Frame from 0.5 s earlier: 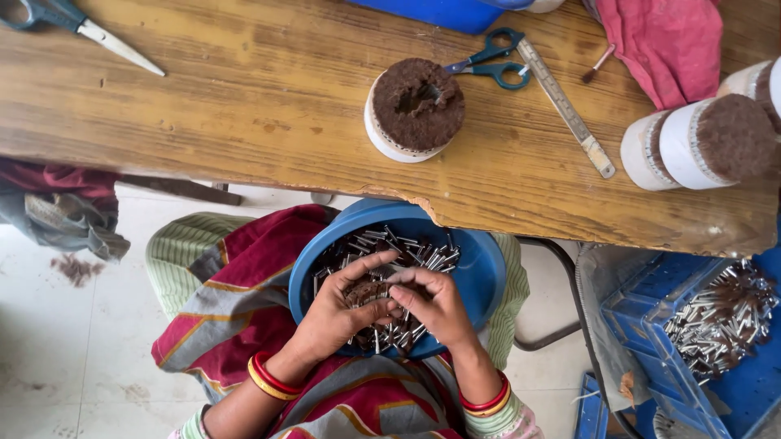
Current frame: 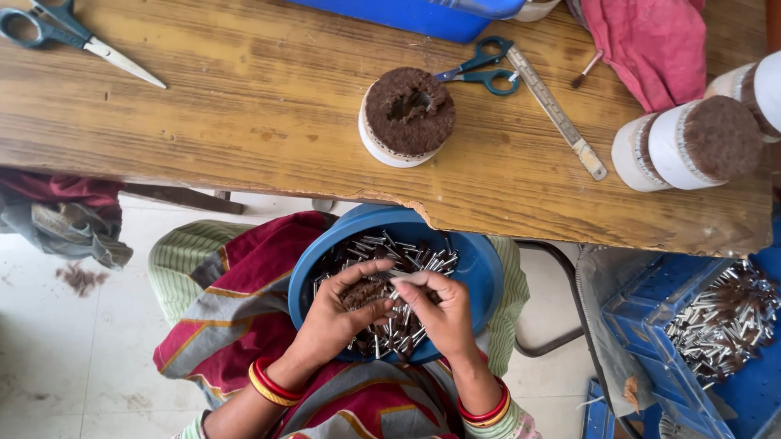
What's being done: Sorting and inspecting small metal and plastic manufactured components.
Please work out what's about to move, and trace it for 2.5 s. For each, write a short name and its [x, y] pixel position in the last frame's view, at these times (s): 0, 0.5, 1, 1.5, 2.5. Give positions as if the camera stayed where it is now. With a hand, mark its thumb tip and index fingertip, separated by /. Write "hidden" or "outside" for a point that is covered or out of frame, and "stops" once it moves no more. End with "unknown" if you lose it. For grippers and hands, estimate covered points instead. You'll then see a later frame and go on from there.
thin flat metal blade: [403, 277] [398, 275] [387, 273] [400, 275] [402, 277]
small silver metal ferrule: hidden hidden [396, 290] [420, 283] [432, 291]
right hand: [402, 288]/[397, 283] [408, 282]/[399, 281] [404, 279]/[401, 275] [420, 272]/[415, 276] [422, 265]/[418, 274]

